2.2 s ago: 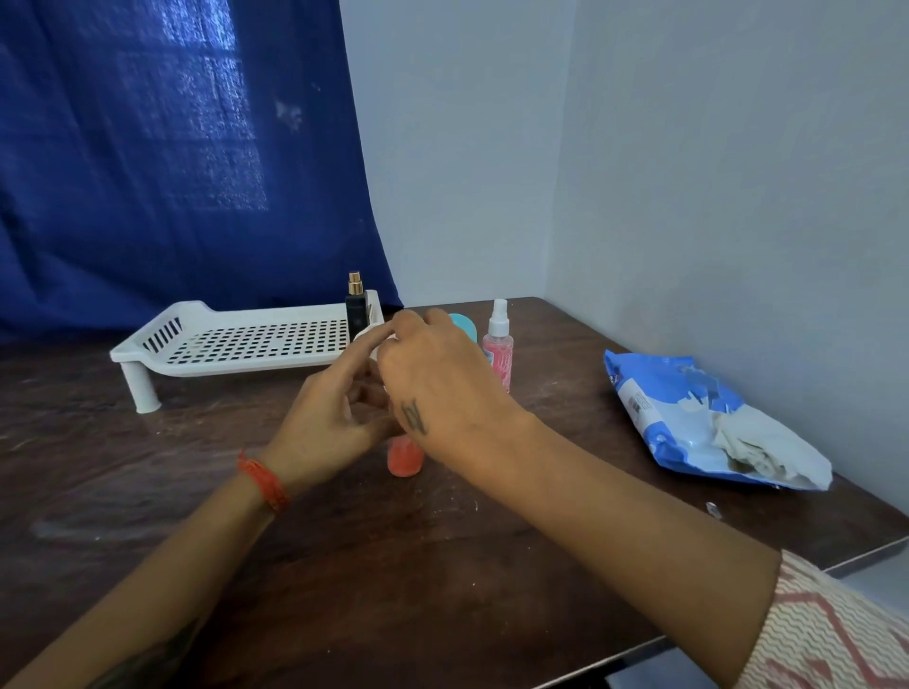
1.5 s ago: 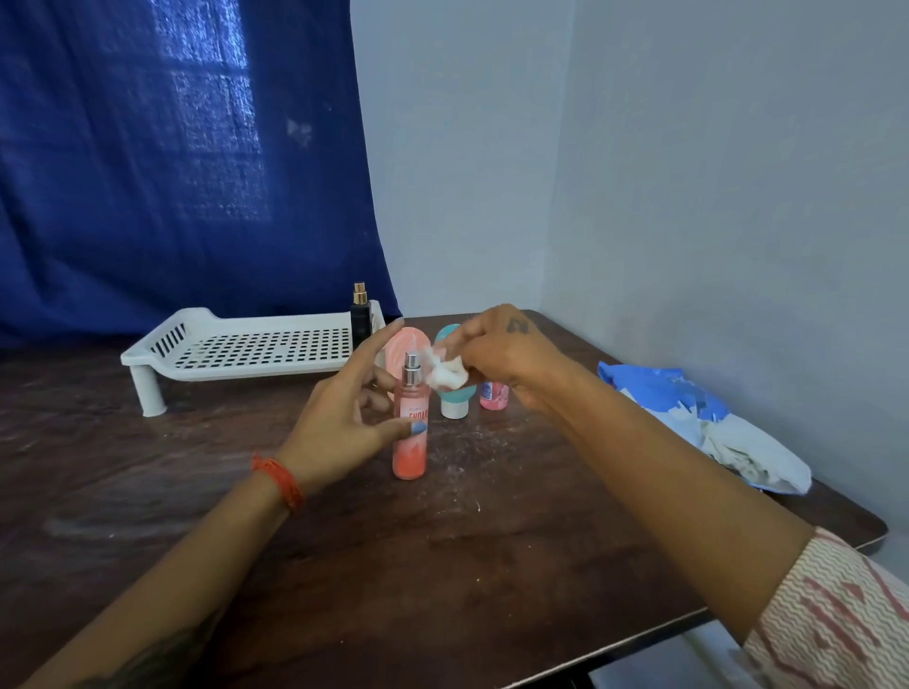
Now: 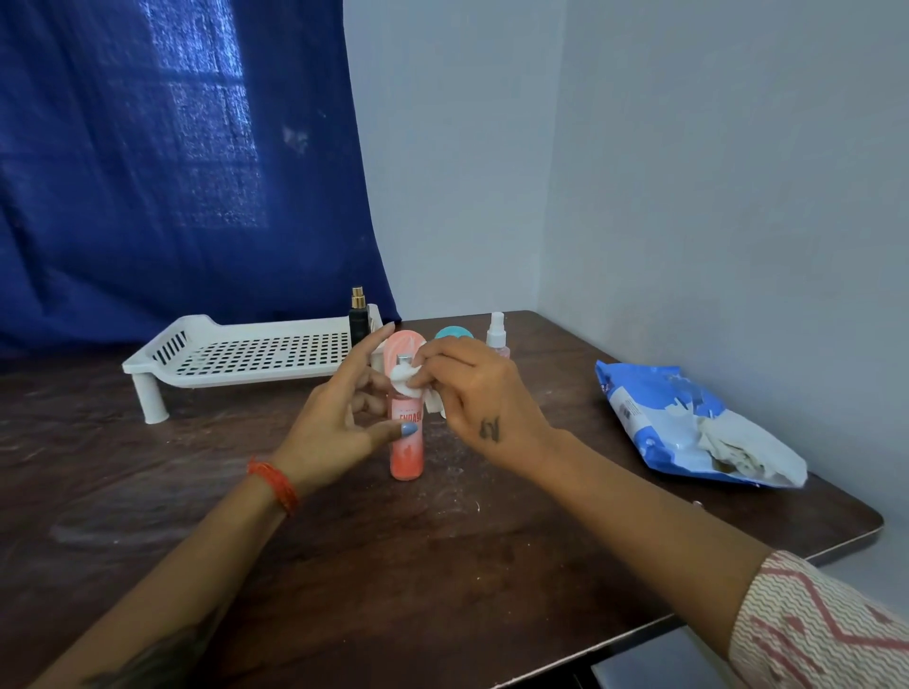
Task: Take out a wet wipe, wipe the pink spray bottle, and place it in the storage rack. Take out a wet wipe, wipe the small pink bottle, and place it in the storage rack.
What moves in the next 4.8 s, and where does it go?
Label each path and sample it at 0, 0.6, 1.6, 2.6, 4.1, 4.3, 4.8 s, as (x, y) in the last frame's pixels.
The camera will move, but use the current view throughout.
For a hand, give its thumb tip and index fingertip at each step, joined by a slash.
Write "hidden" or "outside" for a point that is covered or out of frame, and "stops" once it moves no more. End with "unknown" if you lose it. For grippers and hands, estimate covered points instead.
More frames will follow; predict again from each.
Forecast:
coral-pink spray bottle with silver top: (406, 423) (407, 422) (401, 417) (399, 418) (321, 323) stops
crumpled white wet wipe: (408, 379) (432, 387) (464, 434) (472, 449) stops
left hand: (411, 424)/(398, 317) (412, 426)/(400, 317) (407, 423)/(389, 320) (403, 429)/(370, 313) (320, 375)/(276, 319) (320, 375)/(275, 319) (352, 382)/(311, 314)
right hand: (428, 378)/(418, 380) (424, 369)/(407, 359) (468, 430)/(458, 405) (390, 424)/(374, 390) (324, 313)/(309, 297) (322, 315)/(301, 282) (377, 272)/(377, 233)

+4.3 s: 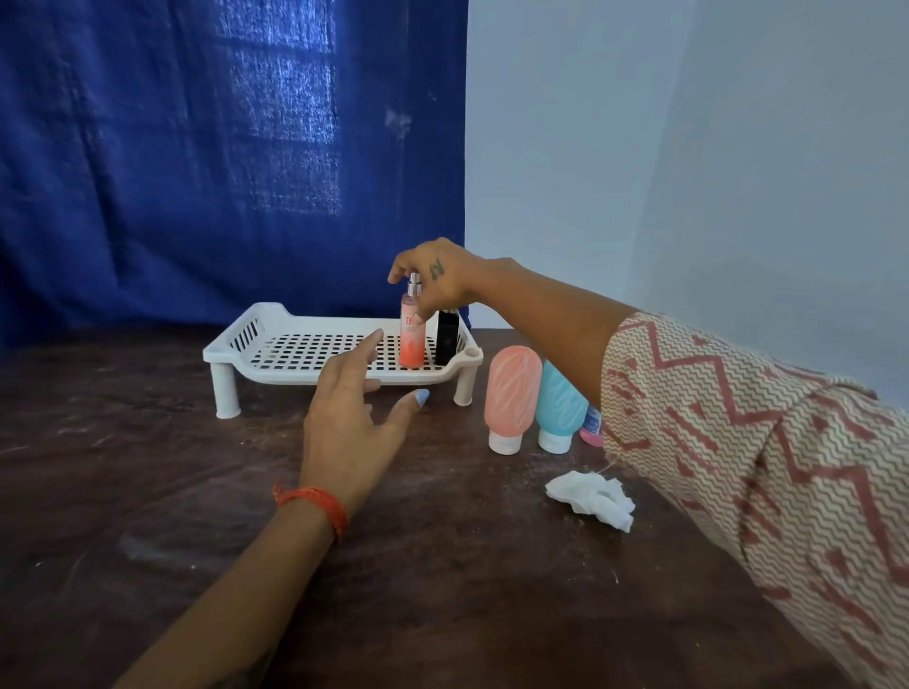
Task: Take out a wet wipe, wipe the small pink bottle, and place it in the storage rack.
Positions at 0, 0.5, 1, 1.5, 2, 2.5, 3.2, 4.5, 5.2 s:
small pink bottle with white top: (592, 423) (592, 423) (607, 396) (629, 398) (553, 428) (529, 463) (520, 458) (497, 461) (488, 458)
crumpled white wet wipe: (592, 497) (592, 497) (592, 497) (592, 497) (592, 497) (592, 497) (565, 473) (550, 458) (542, 455)
left hand: (421, 388)/(377, 319) (465, 402)/(426, 318) (528, 454)/(505, 362) (524, 460)/(507, 368) (519, 427)/(514, 354) (542, 404)/(543, 359) (535, 418)/(530, 365) (514, 414)/(512, 364) (507, 406)/(508, 361)
right hand: (412, 316)/(390, 278) (495, 276)/(492, 231) (615, 368)/(601, 330) (648, 370)/(635, 341) (572, 387)/(554, 347) (537, 434)/(541, 380) (559, 464)/(547, 444) (527, 449)/(523, 426) (527, 440)/(521, 427)

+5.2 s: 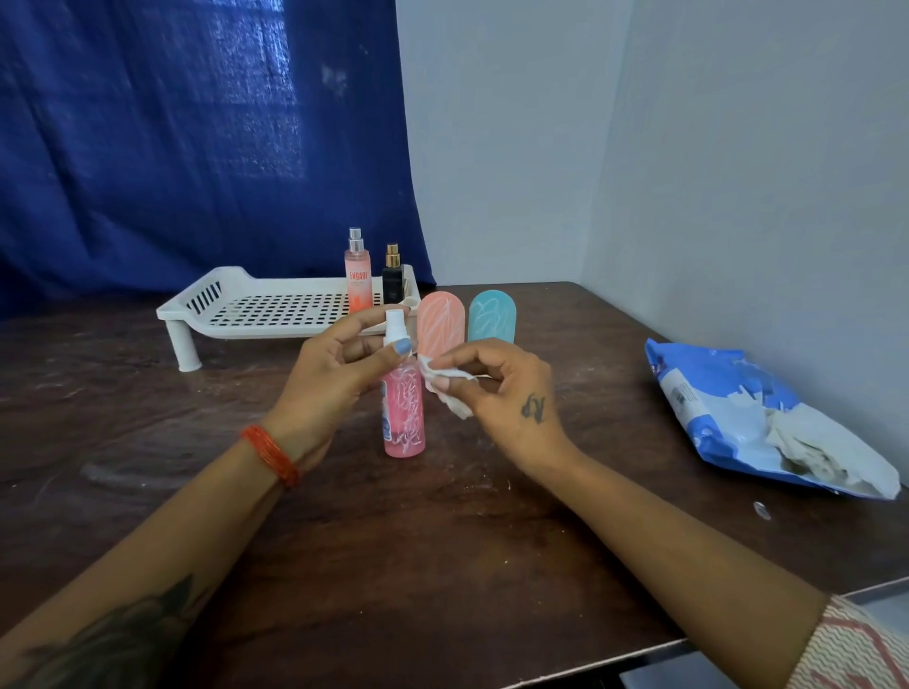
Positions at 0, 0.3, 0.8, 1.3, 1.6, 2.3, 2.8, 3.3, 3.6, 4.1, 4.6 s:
crumpled white wet wipe: (446, 385) (440, 395) (441, 391) (438, 385) (428, 377) (429, 370) (420, 370) (407, 372) (434, 377) stops
right hand: (436, 373)/(430, 362) (432, 389)/(423, 380) (433, 383)/(428, 369) (429, 378)/(431, 363) (431, 379)/(426, 358) (429, 374)/(425, 355) (427, 378)/(420, 363) (420, 398)/(409, 376) (430, 377)/(427, 358) (434, 379)/(427, 366) (431, 381)/(425, 353)

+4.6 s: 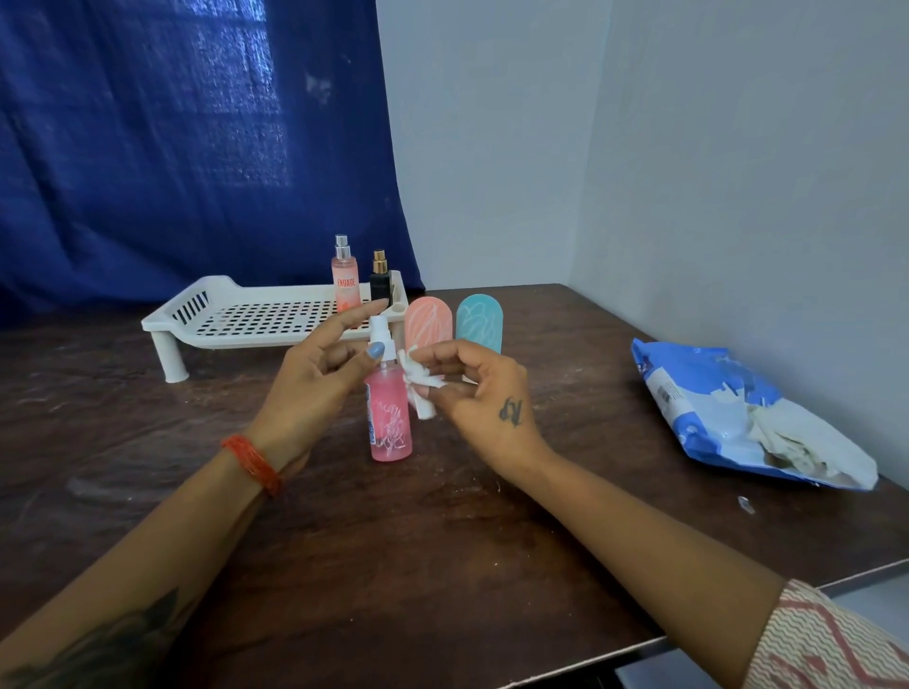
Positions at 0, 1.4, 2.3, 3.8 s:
crumpled white wet wipe: (419, 381) (435, 361) (415, 400) (403, 401)
right hand: (418, 386)/(412, 358) (434, 365)/(435, 333) (412, 400)/(408, 377) (404, 405)/(403, 389)

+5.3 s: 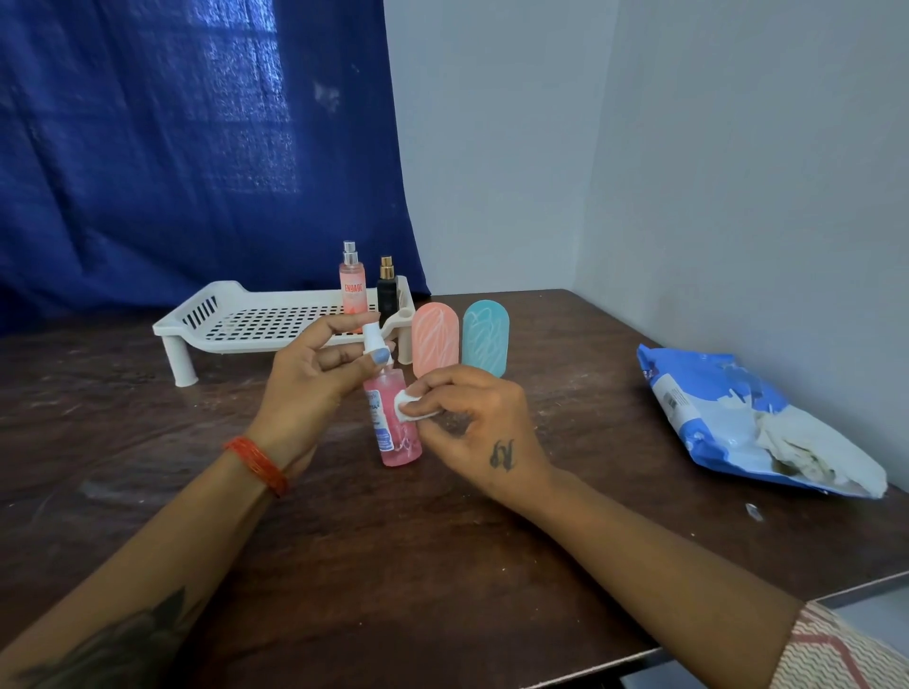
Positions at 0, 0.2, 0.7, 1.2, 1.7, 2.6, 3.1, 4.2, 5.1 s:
crumpled white wet wipe: (411, 406) (409, 395) (398, 395) (404, 399) (413, 404) (415, 418) (417, 423) (412, 437) (385, 429)
right hand: (414, 411)/(408, 395) (411, 402)/(405, 381) (411, 401)/(400, 380) (417, 402)/(405, 384) (419, 404)/(411, 391) (415, 420)/(407, 410) (415, 425)/(408, 419) (417, 435)/(405, 430) (408, 430)/(387, 421)

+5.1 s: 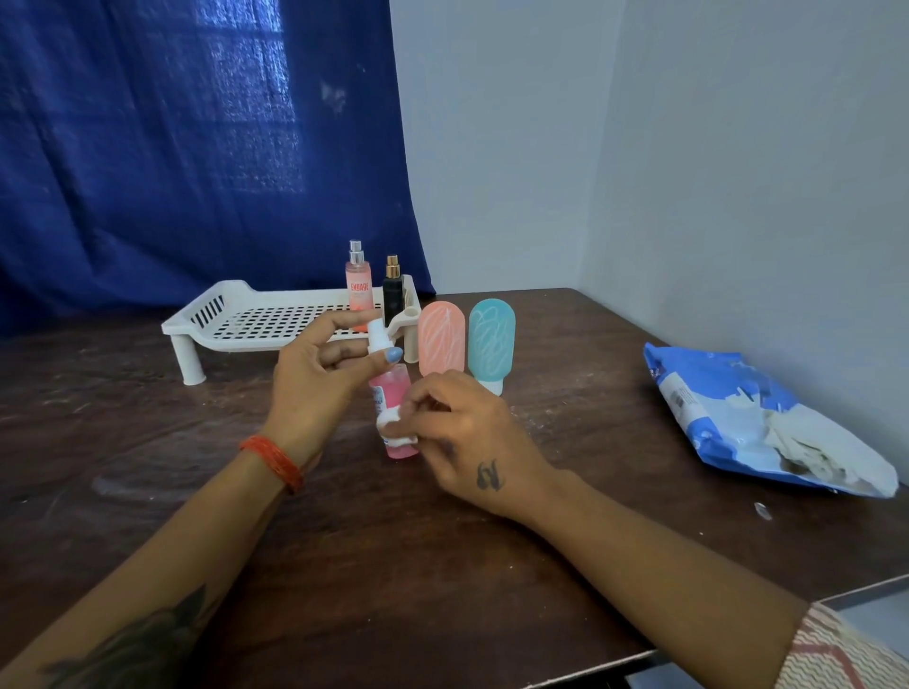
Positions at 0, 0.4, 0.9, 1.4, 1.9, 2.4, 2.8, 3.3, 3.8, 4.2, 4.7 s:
crumpled white wet wipe: (392, 428) (418, 436) (390, 442) (430, 434) (395, 383) (427, 376) (434, 381) (424, 445) (432, 373) (396, 389) (428, 386)
left hand: (399, 356)/(379, 312) (398, 354)/(378, 314) (402, 353)/(385, 315) (394, 353)/(379, 312) (403, 352)/(396, 318) (405, 352)/(402, 316) (404, 355)/(404, 321) (397, 354)/(392, 322) (404, 360)/(386, 320) (407, 355)/(388, 322) (401, 357)/(405, 311)
right hand: (415, 428)/(394, 419) (432, 433)/(418, 431) (414, 438)/(387, 439) (446, 430)/(425, 430) (410, 405)/(400, 372) (430, 372)/(420, 360) (431, 374)/(426, 364) (411, 447)/(425, 421) (433, 381)/(435, 364) (412, 399)/(399, 373) (431, 380)/(421, 365)

